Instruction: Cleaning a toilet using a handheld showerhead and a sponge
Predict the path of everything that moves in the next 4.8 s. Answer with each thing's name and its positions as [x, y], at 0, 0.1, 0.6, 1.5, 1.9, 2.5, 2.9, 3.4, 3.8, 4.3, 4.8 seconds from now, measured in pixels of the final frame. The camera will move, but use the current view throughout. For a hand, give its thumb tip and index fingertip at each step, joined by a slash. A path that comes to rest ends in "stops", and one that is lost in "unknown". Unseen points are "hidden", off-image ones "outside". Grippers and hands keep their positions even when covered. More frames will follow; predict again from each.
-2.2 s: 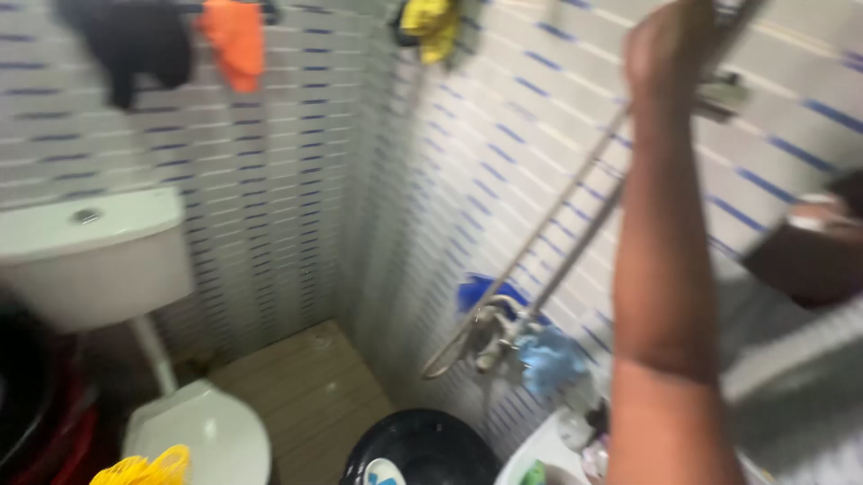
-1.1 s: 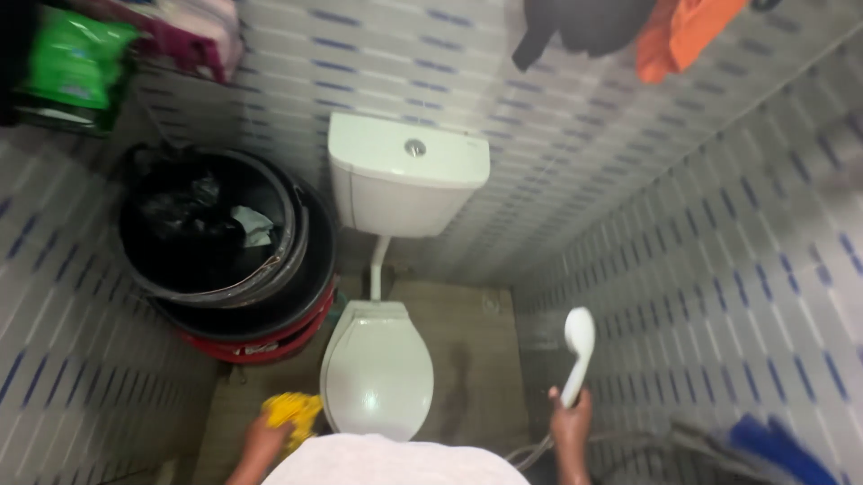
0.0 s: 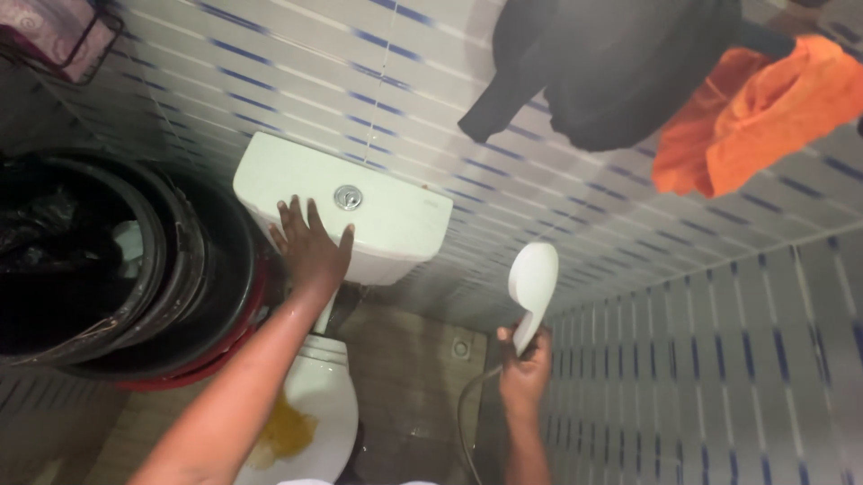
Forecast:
white handheld showerhead: [533, 291] [543, 286] [584, 294] [557, 231] [518, 199] [463, 161] [431, 152] [444, 159] [428, 190] [430, 176] [460, 184]
left hand: [352, 229]/[311, 201] [382, 227]/[334, 195] [466, 232]/[449, 188] [423, 189]/[393, 165] [417, 203]/[404, 177] [323, 171]/[309, 150] [291, 125]/[246, 107] [305, 149]/[287, 125] [254, 108]/[223, 88] [274, 138]/[248, 116] [298, 112]/[266, 88]
right hand: [503, 332]/[519, 327] [514, 329]/[529, 323] [552, 333]/[565, 331] [559, 256]/[563, 243] [519, 227]/[523, 219] [469, 193]/[468, 194] [434, 186]/[436, 178] [451, 198]/[448, 186] [435, 209]/[435, 195] [430, 204]/[435, 193] [453, 212]/[458, 197]

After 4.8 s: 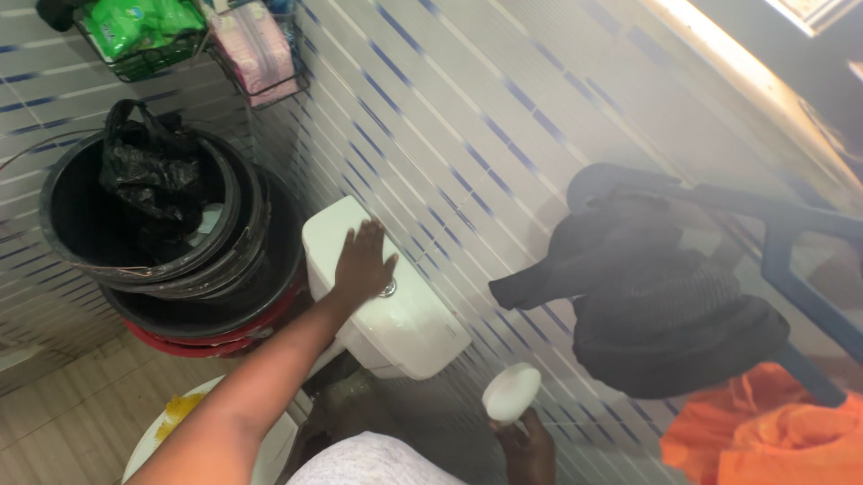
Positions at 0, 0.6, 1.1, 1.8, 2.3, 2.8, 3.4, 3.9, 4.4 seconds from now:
white handheld showerhead: [512, 395] [513, 436] [494, 436] [482, 421] [487, 431] [472, 438] [470, 423] [493, 465] outside
left hand: [396, 257]/[381, 227] [357, 218]/[337, 197] [368, 289]/[348, 257] [365, 318]/[355, 284] [319, 229]/[308, 205] [349, 331]/[310, 308] [329, 282]/[297, 257] [427, 383]/[421, 344] [440, 426]/[459, 415]
right hand: [494, 424]/[504, 405] [497, 456]/[512, 431] [485, 454]/[494, 435] [470, 442]/[481, 422] [472, 453]/[488, 425] [462, 459]/[477, 433] [462, 448]/[475, 423] outside/[498, 472] outside

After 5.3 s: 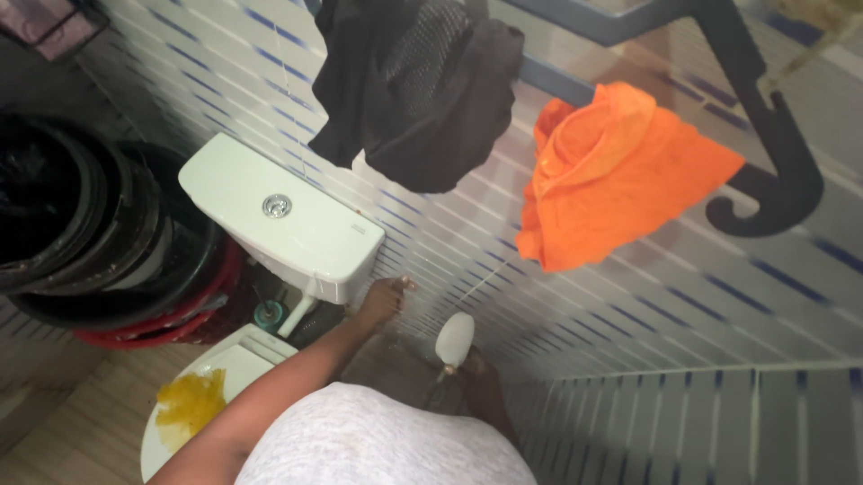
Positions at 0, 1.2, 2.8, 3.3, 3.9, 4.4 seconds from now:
white handheld showerhead: [454, 342] [406, 348] [372, 341] [384, 344] [355, 350] [375, 366]
left hand: [406, 293]/[410, 292] [366, 294]/[371, 335] [370, 363]/[376, 356] [380, 365]/[389, 358] [358, 372]/[360, 383] [314, 424]/[320, 397]
right hand: [445, 365]/[453, 348] [399, 381]/[404, 362] [374, 297]/[372, 303] [390, 319]/[393, 315] [376, 380]/[370, 381] [377, 401]/[379, 383]

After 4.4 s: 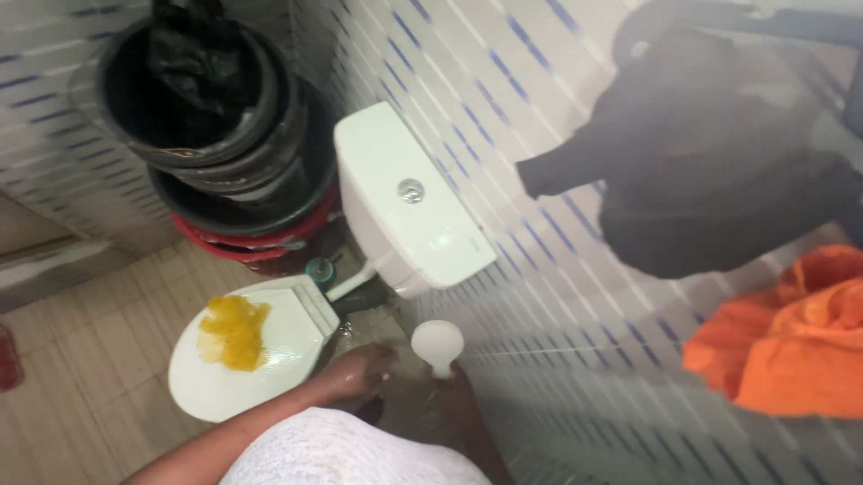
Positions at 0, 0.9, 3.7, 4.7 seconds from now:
white handheld showerhead: [438, 348] [412, 353] [357, 307] [275, 440]
left hand: [386, 380]/[397, 357] [123, 455]/[132, 440] unknown
right hand: [431, 380]/[436, 364] [406, 387]/[408, 368] [357, 350]/[366, 324] [253, 476]/[265, 446]

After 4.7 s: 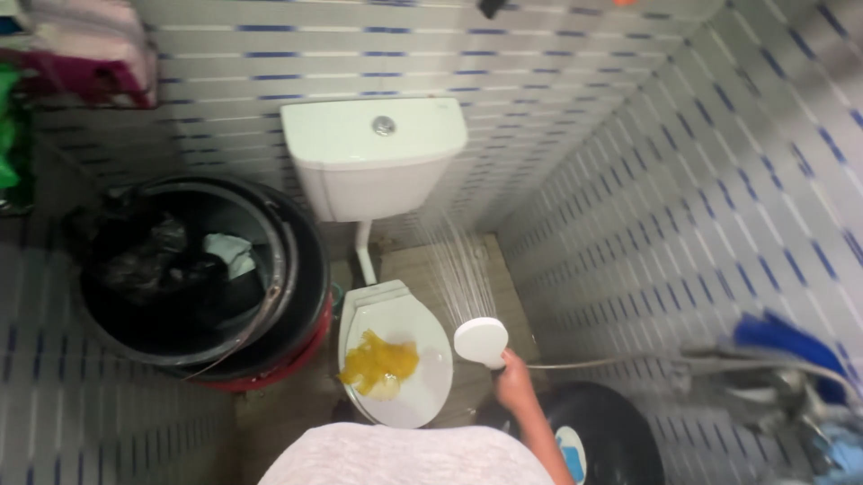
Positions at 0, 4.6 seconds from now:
left hand: [224, 479]/[228, 467] [461, 113]/[454, 89]

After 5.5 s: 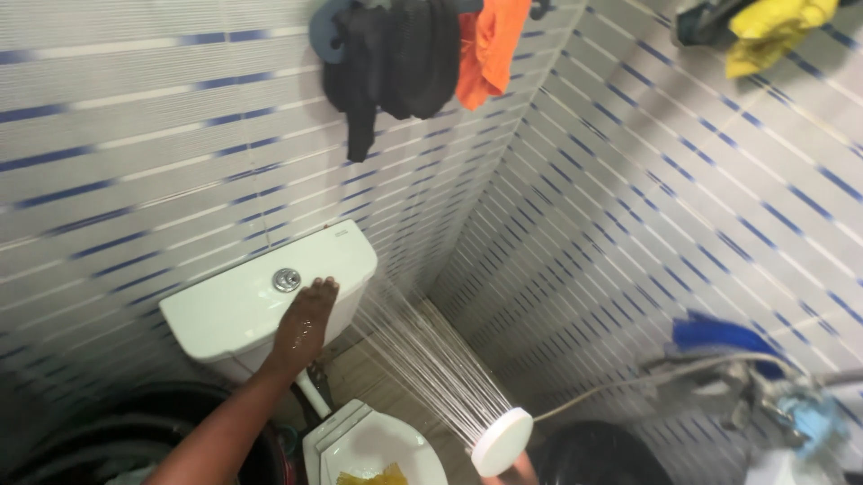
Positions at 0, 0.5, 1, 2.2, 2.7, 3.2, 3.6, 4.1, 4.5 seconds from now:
white handheld showerhead: hidden hidden [457, 428] [477, 389] [467, 408] [464, 423] [463, 424] [469, 426] [497, 427]
left hand: [322, 305]/[329, 287] [210, 320]/[174, 316] [256, 336]/[278, 344] [335, 332]/[338, 325] [341, 336]/[345, 327] [324, 407]/[327, 397] outside/[305, 479] outside outside

